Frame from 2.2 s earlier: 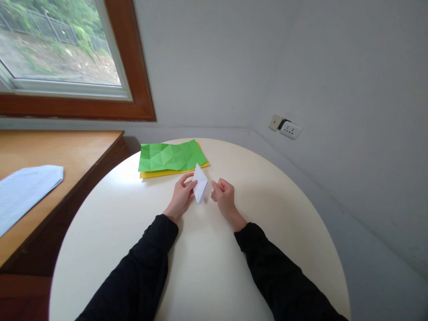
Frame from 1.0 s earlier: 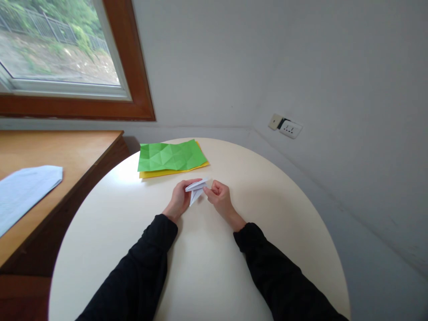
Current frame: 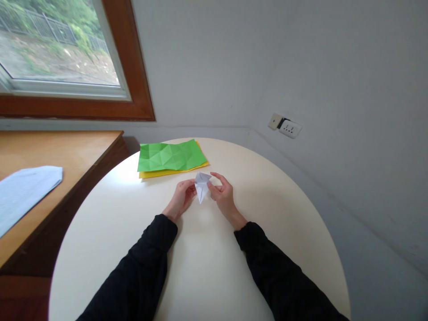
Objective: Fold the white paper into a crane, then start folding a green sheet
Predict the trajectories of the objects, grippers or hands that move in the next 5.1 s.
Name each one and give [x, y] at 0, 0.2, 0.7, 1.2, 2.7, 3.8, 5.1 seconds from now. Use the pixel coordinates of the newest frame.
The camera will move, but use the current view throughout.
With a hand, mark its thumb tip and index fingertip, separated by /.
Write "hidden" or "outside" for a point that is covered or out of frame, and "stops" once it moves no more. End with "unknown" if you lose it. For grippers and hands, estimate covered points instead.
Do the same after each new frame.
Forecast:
folded white origami paper: [202, 185] [202, 184] [206, 186] [206, 186] [207, 190] [205, 196] [204, 199]
left hand: [197, 181]/[201, 182] [197, 180]/[201, 183] [203, 183]/[205, 182] [202, 182]/[202, 185] [209, 189]/[207, 192] [211, 196]/[211, 194] [205, 208]/[202, 208]
right hand: [207, 183]/[209, 175] [208, 183]/[208, 177] [209, 181]/[209, 183] [209, 181]/[209, 184] [207, 184]/[207, 184] [215, 180]/[214, 181] [218, 191]/[218, 188]

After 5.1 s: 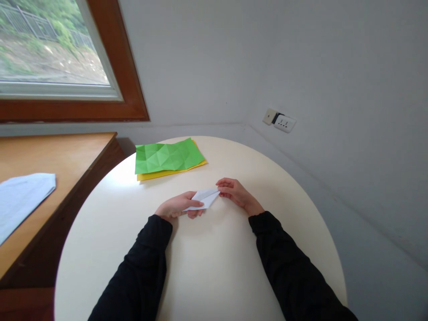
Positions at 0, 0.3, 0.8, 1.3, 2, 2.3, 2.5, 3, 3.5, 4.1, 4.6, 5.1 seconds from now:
folded white origami paper: [205, 198] [205, 197] [204, 195] [204, 199] [203, 209] [201, 217] [201, 223] [202, 233] [207, 251] [208, 238] [206, 240] [202, 236]
left hand: [206, 207]/[203, 207] [206, 206]/[203, 206] [207, 203]/[206, 202] [205, 196]/[209, 204] [195, 209]/[196, 201] [195, 216]/[194, 214] [198, 224]/[196, 218] [204, 246]/[201, 233] [208, 265]/[201, 251] [209, 265]/[185, 219] [209, 260]/[211, 247] [210, 254]/[206, 240]
right hand: [218, 190]/[217, 186] [218, 188]/[217, 183] [216, 193]/[214, 175] [213, 200]/[209, 190] [212, 215]/[207, 204] [209, 229]/[205, 211] [206, 234]/[203, 220] [207, 241]/[203, 229] [209, 256]/[207, 243] [214, 243]/[211, 235] [209, 248]/[206, 241] [212, 246]/[210, 236]

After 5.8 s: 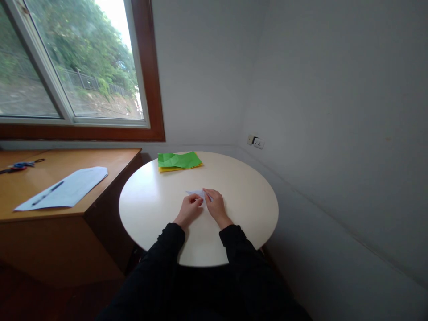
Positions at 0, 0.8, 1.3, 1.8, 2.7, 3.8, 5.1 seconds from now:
left hand: [203, 199]/[203, 202] [199, 194]/[194, 188] [201, 195]/[198, 191] [201, 193]/[203, 191] [199, 193]/[200, 192] [198, 192]/[195, 192] [200, 193]/[196, 198]

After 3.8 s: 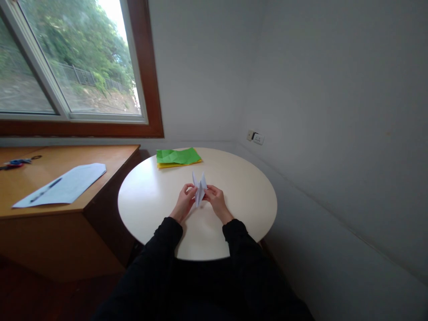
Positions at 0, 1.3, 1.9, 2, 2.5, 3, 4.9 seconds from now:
right hand: [204, 189]/[203, 187] [201, 190]/[203, 194] [202, 191]/[202, 182] [202, 192]/[203, 181] [204, 193]/[199, 189] [202, 194]/[200, 194] [199, 192]/[195, 192]

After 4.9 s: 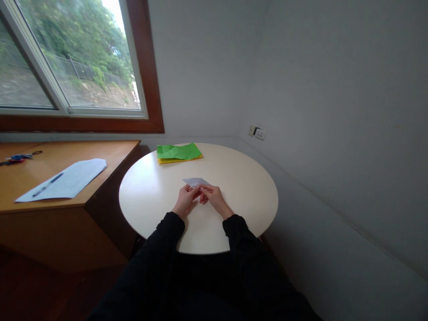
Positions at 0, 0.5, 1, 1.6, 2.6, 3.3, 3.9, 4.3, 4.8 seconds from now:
right hand: [199, 188]/[195, 187] [201, 186]/[197, 182] [222, 177]/[228, 187] [208, 184]/[207, 181] [201, 187]/[202, 188] [202, 187]/[204, 188] [201, 188]/[198, 188] [199, 193]/[193, 186] [200, 185]/[200, 189]

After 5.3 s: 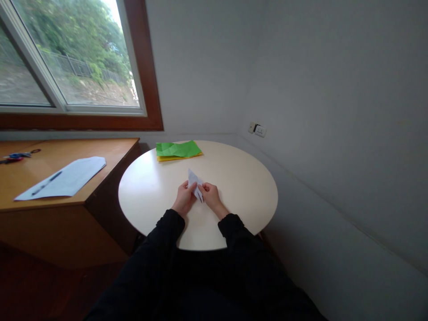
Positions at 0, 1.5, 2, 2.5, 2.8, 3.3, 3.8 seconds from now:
right hand: [198, 185]/[202, 192] [198, 184]/[202, 192] [198, 184]/[194, 186] [199, 185]/[193, 179] [201, 187]/[194, 181] [200, 189]/[193, 186] [198, 189]/[194, 189]

